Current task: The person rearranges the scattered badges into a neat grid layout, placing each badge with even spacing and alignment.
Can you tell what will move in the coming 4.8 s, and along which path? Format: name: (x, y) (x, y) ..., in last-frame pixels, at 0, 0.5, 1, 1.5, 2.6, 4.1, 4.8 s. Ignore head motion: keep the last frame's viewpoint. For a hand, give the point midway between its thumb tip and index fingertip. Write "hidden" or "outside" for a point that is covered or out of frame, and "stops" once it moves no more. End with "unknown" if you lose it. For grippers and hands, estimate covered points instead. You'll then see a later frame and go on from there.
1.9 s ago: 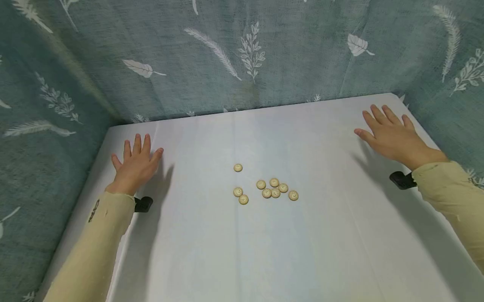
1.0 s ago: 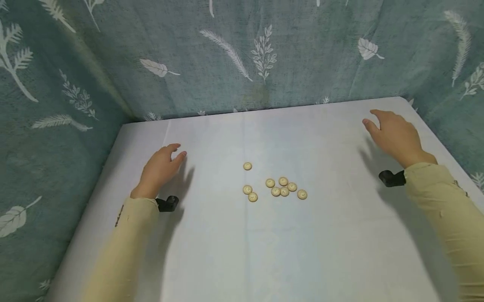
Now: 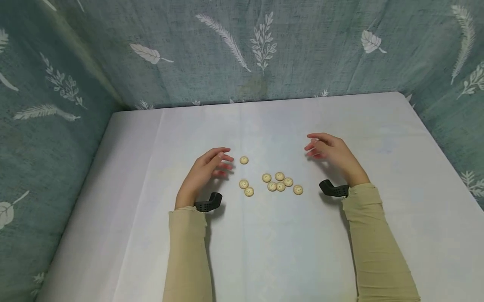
left hand: (222, 153) (228, 165) (232, 172) (234, 177) (238, 181) stops
right hand: (304, 138) (287, 152) (278, 161) (275, 169) (274, 174) (274, 171) (275, 167)

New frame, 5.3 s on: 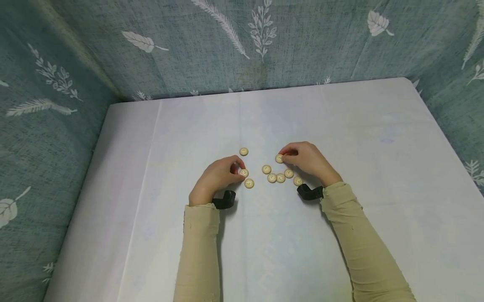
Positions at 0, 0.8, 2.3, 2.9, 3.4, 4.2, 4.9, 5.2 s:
round cream badge: (280, 159) (280, 155) (268, 136) (262, 129) (257, 126) stops
right hand: (274, 157) (274, 154) (263, 134) (256, 127) (253, 125) (251, 124) (252, 121) (255, 119)

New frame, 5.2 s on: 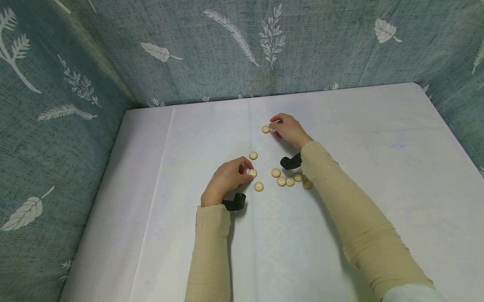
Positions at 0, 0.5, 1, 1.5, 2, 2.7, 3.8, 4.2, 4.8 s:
right hand: (264, 123) (273, 132) (283, 137) (284, 138) (284, 142) (282, 145) (274, 155) (275, 160) (272, 167)

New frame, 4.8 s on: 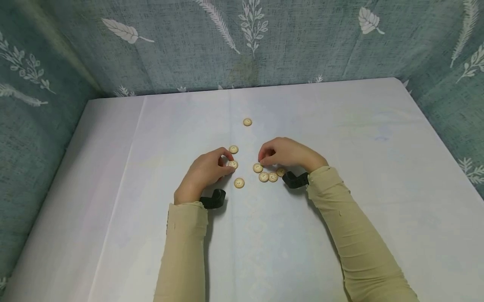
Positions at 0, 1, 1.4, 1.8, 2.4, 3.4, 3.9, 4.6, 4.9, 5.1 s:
round cream badge: (257, 168) (258, 168) (260, 166) (259, 166) (257, 162) (258, 150) (255, 142) (248, 137) stops
right hand: (255, 163) (251, 167) (254, 167) (254, 166) (253, 162) (251, 150) (249, 142) (243, 137) stops

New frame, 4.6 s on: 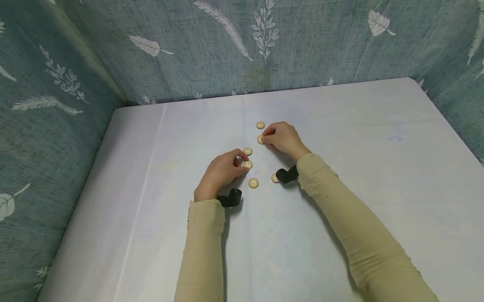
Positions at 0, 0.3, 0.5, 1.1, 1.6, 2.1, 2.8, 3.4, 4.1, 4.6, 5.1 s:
right hand: (256, 139) (256, 139) (256, 140) (256, 137) (264, 139) (271, 149) (264, 167) (255, 176) (250, 181) (247, 183) (246, 184)

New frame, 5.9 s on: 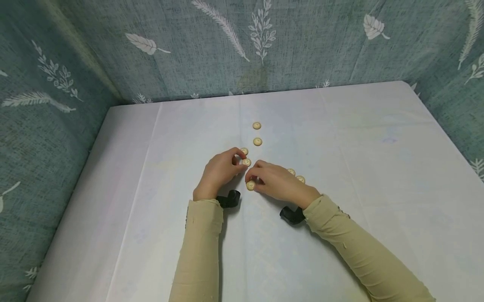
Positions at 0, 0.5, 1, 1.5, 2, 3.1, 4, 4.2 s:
round cream badge: (250, 185) (251, 185) (253, 180) (261, 170) (280, 154) (290, 154) (286, 141) (284, 137)
right hand: (245, 185) (245, 185) (247, 181) (256, 169) (275, 152) (284, 153) (279, 140) (278, 134)

